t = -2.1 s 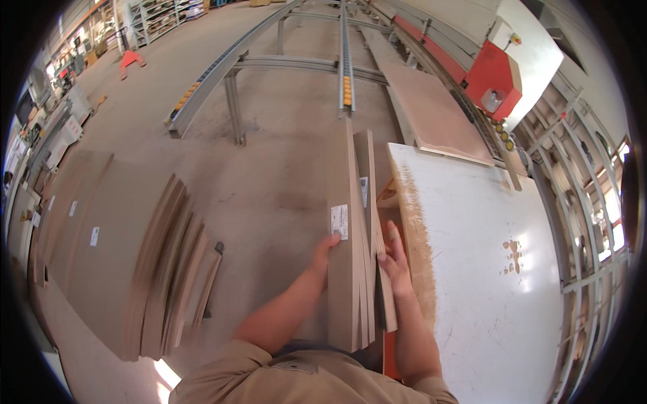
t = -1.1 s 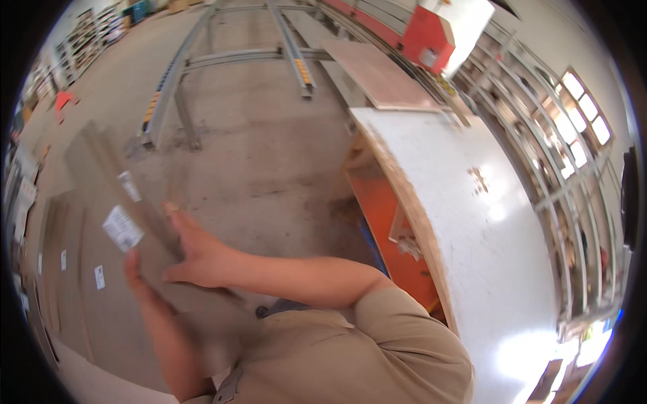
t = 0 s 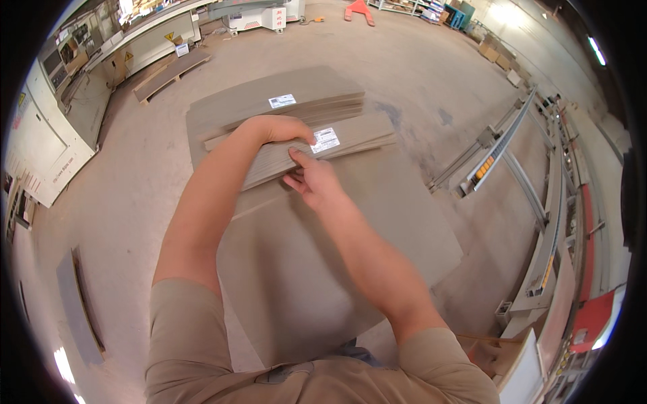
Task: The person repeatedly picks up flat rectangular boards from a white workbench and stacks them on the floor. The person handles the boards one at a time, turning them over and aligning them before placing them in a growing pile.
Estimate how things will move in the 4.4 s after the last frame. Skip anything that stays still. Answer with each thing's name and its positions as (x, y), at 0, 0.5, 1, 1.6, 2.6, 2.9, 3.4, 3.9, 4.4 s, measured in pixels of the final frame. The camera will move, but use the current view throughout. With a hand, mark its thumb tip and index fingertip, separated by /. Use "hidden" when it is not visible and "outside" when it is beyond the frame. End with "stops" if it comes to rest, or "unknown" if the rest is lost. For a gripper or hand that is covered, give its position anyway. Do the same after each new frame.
bundle of narrow brown boards: (308, 149) (297, 137) (300, 139) (298, 135) hidden hidden hidden hidden hidden
narrow brown board with label: hidden hidden hidden hidden (560, 363) (560, 363) (560, 363) (557, 367) outside
left hand: (315, 143)/(311, 143) (303, 140)/(299, 114) (294, 163)/(298, 129) (325, 242)/(310, 225) (503, 274)/(500, 263) (528, 344)/(529, 342) outside stops
right hand: (292, 152)/(293, 156) (296, 148)/(296, 144) (383, 284)/(388, 256) (461, 360)/(466, 344) (498, 386)/(507, 382) (493, 388)/(503, 382) outside (536, 393)/(541, 393) outside

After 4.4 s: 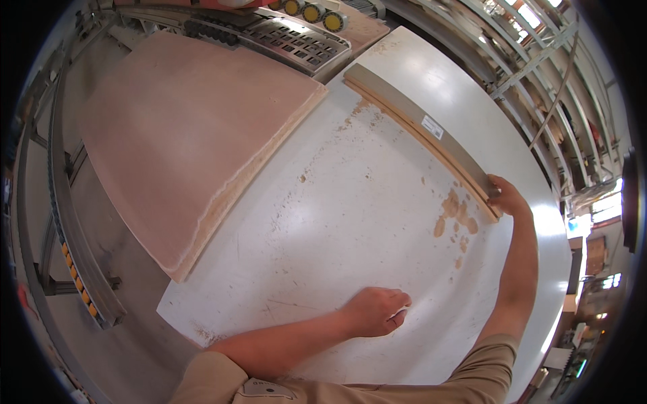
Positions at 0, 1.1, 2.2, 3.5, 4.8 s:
narrow brown board with label: (425, 140) (409, 238) (405, 248) stops
narrow brown board with label: (429, 125) (411, 231) (406, 243) stops
narrow brown board with label: hidden (297, 30) (434, 188) (393, 235) (412, 238)
right hand: (490, 205)/(489, 174) (420, 262)/(440, 215) (496, 275)/(506, 238) (368, 228)/(390, 168) (371, 222)/(390, 180)

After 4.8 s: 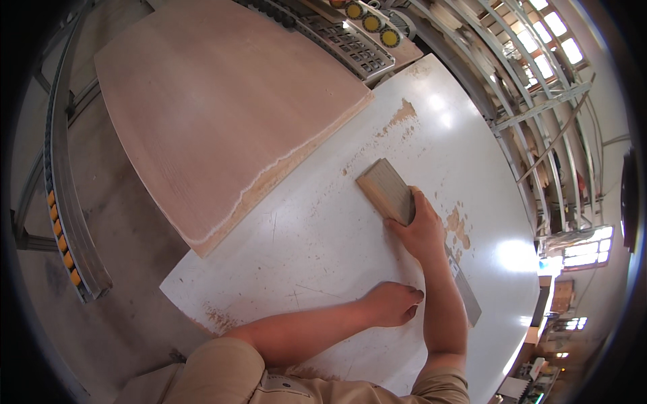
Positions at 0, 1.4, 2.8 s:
narrow brown board with label: (321, 8) (399, 71) (437, 234)
left hand: (409, 307)/(411, 303) (405, 308)/(414, 303) (407, 292)/(414, 278)
right hand: (391, 221)/(411, 189) (439, 147)/(452, 125) (464, 319)/(479, 287)

